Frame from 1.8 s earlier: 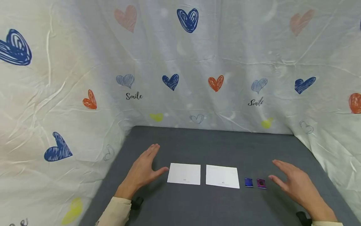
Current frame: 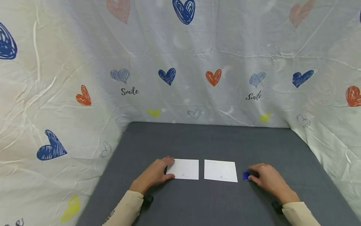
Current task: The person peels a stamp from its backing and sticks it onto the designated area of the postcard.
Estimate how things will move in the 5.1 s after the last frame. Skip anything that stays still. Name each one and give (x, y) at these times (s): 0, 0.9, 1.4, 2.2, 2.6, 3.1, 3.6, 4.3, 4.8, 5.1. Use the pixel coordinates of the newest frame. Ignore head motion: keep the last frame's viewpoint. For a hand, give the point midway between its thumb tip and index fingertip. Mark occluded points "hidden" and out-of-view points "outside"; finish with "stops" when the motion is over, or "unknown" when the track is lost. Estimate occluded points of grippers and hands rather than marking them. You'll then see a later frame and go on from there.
blue stamp: (246, 176) (246, 176) (247, 174) (232, 166) (223, 166) (212, 168) (205, 171) (203, 168) stops
left hand: (164, 167) (164, 168) (164, 168) (164, 168) (164, 168) (164, 168) (164, 168) (175, 163) (187, 164) (188, 166)
right hand: (235, 172) (233, 173) (235, 169) (220, 162) (212, 162) (201, 165) (194, 167) (191, 165) stops

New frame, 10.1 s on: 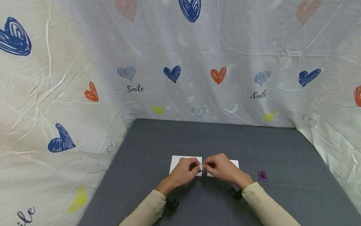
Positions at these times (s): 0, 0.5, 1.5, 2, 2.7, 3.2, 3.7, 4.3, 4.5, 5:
small white backing paper: (202, 167) (205, 165) (220, 158) (232, 158) (243, 164) (249, 170) (249, 174) (246, 173) stops
right hand: (192, 166) (196, 164) (212, 158) (224, 158) (234, 162) (239, 168) (240, 172) (240, 169) (238, 168) (232, 164)

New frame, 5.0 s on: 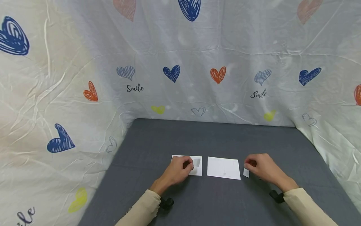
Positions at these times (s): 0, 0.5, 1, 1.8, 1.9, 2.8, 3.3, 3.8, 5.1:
left hand: (182, 165) (181, 164) (181, 164) (183, 164) (183, 165) (184, 164) (183, 160) (183, 156) (185, 155)
right hand: (232, 163) (224, 160) (209, 159) (187, 164) (186, 164) (186, 163) (188, 158) stops

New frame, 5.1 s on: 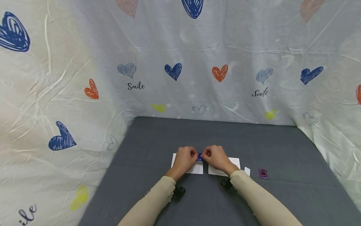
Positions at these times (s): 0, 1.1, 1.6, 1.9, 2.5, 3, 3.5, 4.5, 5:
left hand: (186, 153) (185, 155) (185, 155) (185, 156) (185, 157) (184, 156) (182, 147) (191, 148) (199, 155)
right hand: (191, 155) (191, 156) (191, 156) (190, 156) (190, 157) (191, 156) (200, 152) (227, 152) (236, 154)

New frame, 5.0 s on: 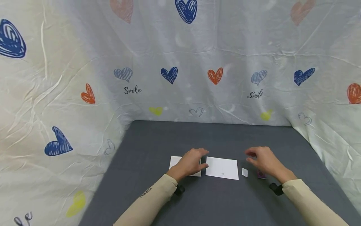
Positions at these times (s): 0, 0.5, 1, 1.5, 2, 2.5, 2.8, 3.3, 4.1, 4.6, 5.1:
purple stamp: (261, 176) (261, 176) (261, 176) (262, 174) (261, 174) (261, 173) (261, 171) (258, 167) (248, 164) (237, 163) (224, 165)
left hand: (197, 157) (203, 163) (204, 164) (203, 166) (203, 167) (203, 168) (203, 168) (202, 168) (203, 163) (205, 159) (207, 159)
right hand: (233, 155) (240, 159) (247, 166) (247, 170) (247, 171) (249, 169) (249, 167) (246, 164) (235, 160) (226, 160) (213, 161)

